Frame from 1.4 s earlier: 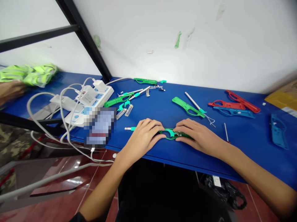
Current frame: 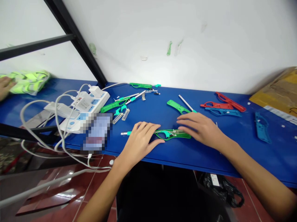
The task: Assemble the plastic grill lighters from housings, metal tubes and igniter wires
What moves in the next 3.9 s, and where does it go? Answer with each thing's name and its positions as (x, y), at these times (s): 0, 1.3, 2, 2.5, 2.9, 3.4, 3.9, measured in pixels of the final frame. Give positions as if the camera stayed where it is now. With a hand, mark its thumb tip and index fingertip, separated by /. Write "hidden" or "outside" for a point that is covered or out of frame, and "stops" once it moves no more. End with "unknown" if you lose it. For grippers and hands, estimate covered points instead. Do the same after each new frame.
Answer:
green grill lighter with metal tube: (167, 134) (162, 131) stops
green plastic housing half: (177, 107) (188, 145) (171, 130) stops
left hand: (164, 140)/(161, 126) (183, 162)/(185, 158) (159, 134)/(160, 126) (154, 130)/(156, 129) (154, 130)/(156, 129) (154, 130)/(156, 128) (155, 131)/(156, 130)
right hand: (181, 128)/(176, 123) (181, 157)/(179, 138) (175, 135)/(168, 125) (172, 135)/(168, 127) (172, 134)/(168, 126) (170, 134)/(167, 126) (170, 135)/(166, 128)

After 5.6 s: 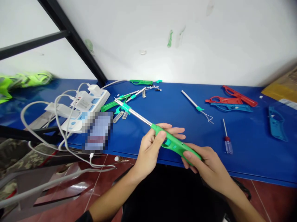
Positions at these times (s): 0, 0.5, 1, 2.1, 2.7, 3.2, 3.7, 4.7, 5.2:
green grill lighter with metal tube: (168, 139) (167, 140) (164, 138) (162, 143) (161, 140) (162, 136) (161, 137) (167, 132) (170, 136)
green plastic housing half: (176, 146) (175, 146) (174, 143) (173, 149) (177, 147) (177, 143) (172, 142) (178, 136) (177, 139)
left hand: (164, 129)/(171, 126) (163, 132)/(169, 132) (152, 128)/(157, 131) (158, 135)/(159, 135) (172, 139)/(161, 135) (172, 137)/(161, 129) (176, 143)/(167, 137) (173, 135)/(166, 127) (168, 127)/(167, 127)
right hand: (182, 151)/(184, 165) (180, 153)/(181, 163) (184, 151)/(179, 140) (187, 164)/(177, 148) (191, 151)/(176, 148) (188, 146)/(180, 143) (181, 152)/(180, 146) (191, 146)/(186, 133) (186, 150)/(181, 135)

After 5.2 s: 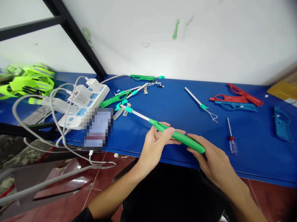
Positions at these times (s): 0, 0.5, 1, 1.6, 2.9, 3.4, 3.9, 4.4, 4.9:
green grill lighter with metal tube: (174, 134) (170, 131) (178, 134) (176, 138) (180, 139) (191, 130) (181, 137) (183, 137) (165, 125)
green plastic housing half: (182, 138) (181, 137) (187, 136) (184, 139) (188, 140) (198, 133) (189, 143) (191, 143) (175, 134)
left hand: (174, 126)/(170, 125) (178, 133)/(174, 128) (178, 149)/(180, 146) (175, 148)/(173, 133) (180, 147)/(180, 130) (134, 105)/(146, 101) (165, 119)/(173, 115) (172, 123)/(186, 123) (174, 123)/(176, 123)
right hand: (190, 149)/(186, 134) (197, 142)/(183, 131) (202, 145)/(195, 129) (194, 149)/(187, 132) (198, 137)/(195, 144) (210, 132)/(207, 144) (190, 148)/(192, 159) (189, 149)/(185, 139) (219, 140)/(220, 123)

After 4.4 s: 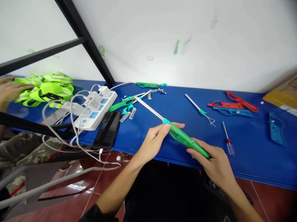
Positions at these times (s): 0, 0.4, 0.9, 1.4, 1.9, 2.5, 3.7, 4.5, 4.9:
green grill lighter with metal tube: (183, 138) (167, 127) (162, 127) (165, 127) (166, 125) (171, 126) (172, 133) (177, 142) (178, 142)
green plastic housing half: (189, 142) (175, 134) (170, 137) (173, 137) (175, 135) (180, 132) (181, 138) (186, 150) (186, 148)
left hand: (173, 124)/(185, 125) (175, 125)/(176, 125) (172, 125)/(173, 128) (174, 125)/(175, 128) (175, 130)/(174, 122) (183, 133)/(180, 120) (192, 147)/(178, 131) (181, 147)/(181, 142) (182, 145)/(182, 137)
right hand: (188, 149)/(185, 140) (215, 140)/(215, 125) unknown

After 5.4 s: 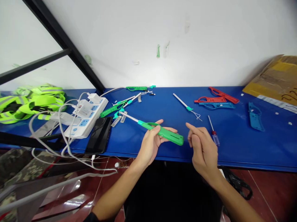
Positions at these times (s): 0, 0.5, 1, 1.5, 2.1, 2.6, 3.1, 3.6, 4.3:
green grill lighter with metal tube: (157, 129) (157, 130) (154, 131) (153, 134) (156, 135) (168, 118) (168, 125) (168, 129) (170, 124)
green plastic housing half: (166, 134) (166, 135) (164, 134) (163, 136) (165, 138) (175, 123) (175, 128) (175, 131) (178, 127)
left hand: (161, 124)/(163, 120) (162, 126)/(163, 119) (159, 127)/(159, 118) (158, 133)/(157, 119) (158, 135)/(158, 120) (112, 131)/(93, 120) (111, 127)/(92, 122) (109, 135)/(88, 124) (112, 136)/(86, 130)
right hand: (194, 137)/(184, 124) (185, 135)/(183, 136) (180, 137)/(176, 134) (178, 138)/(173, 134) (179, 139)/(171, 135) (189, 128)/(183, 125) (190, 130)/(184, 127) (190, 132)/(185, 129) (191, 127)/(188, 127)

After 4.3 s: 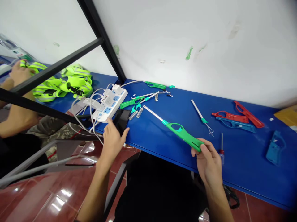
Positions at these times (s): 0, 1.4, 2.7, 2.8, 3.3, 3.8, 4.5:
green grill lighter with metal tube: (181, 133) (179, 133) (168, 137) (168, 137) (172, 139) stops
green plastic housing half: (187, 138) (186, 139) (174, 143) (174, 143) (182, 146) stops
small screwdriver with red and purple handle: (222, 151) (222, 151) (222, 151) (222, 151) (222, 151) (220, 144) (210, 152)
left hand: (127, 128)/(108, 118) (121, 139)/(113, 130) (165, 157)/(170, 146) (166, 163)/(171, 150) (185, 158)/(193, 149) (179, 152)/(192, 151) (178, 152)/(192, 152)
right hand: (201, 143)/(197, 140) (200, 143)/(195, 140) (182, 150)/(179, 146) (181, 149)/(178, 145) (212, 159)/(235, 145) (221, 148)/(218, 140) (211, 147)/(211, 147)

